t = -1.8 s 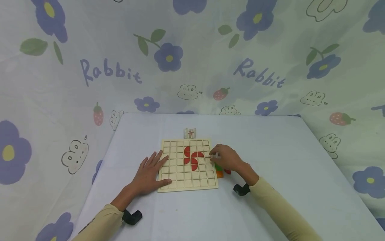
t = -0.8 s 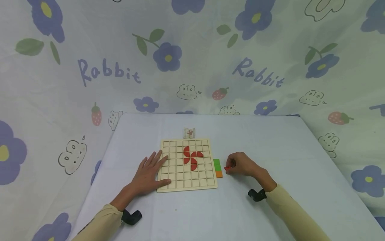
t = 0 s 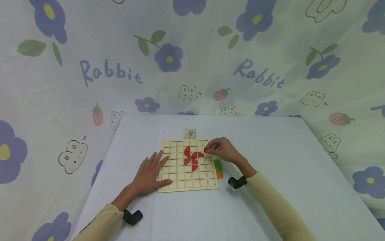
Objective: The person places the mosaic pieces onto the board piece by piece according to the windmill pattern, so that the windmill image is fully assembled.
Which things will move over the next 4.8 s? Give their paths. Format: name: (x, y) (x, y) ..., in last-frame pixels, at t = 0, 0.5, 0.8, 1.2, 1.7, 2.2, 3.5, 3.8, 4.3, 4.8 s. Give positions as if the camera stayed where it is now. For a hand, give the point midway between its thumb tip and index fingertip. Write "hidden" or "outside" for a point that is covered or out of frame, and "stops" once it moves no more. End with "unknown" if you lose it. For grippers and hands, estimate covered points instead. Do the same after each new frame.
red quarter-circle mosaic piece: (207, 150) (187, 154) (180, 159) stops
green square mosaic piece: (217, 162) (217, 162) (217, 162) (217, 162) (217, 162) (217, 162) (217, 162) (217, 162) (218, 160) (205, 162)
right hand: (203, 152) (182, 155) (174, 158) (174, 159) (174, 165) (177, 163) (214, 162) (216, 164) (217, 164) (203, 166)

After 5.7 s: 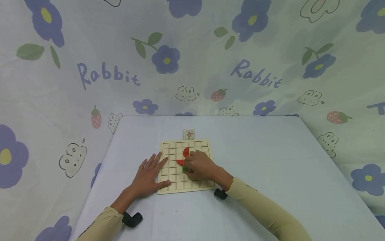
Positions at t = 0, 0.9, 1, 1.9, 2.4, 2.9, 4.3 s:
orange square mosaic piece: hidden hidden hidden (220, 182) (222, 178) (224, 173) (192, 176)
right hand: (182, 173) (192, 172) (195, 172) (215, 181) (218, 182) (219, 177) (188, 181)

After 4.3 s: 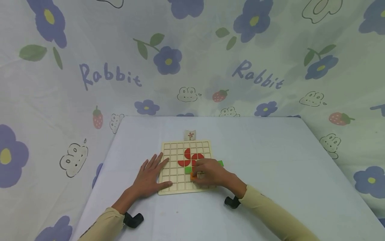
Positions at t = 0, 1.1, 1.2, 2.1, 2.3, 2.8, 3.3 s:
green square mosaic piece: (221, 163) hidden hidden (219, 164) (219, 165) (196, 177) (190, 184)
right hand: (189, 181) (195, 173) (199, 170) (219, 169) (217, 169) (194, 182) (186, 189)

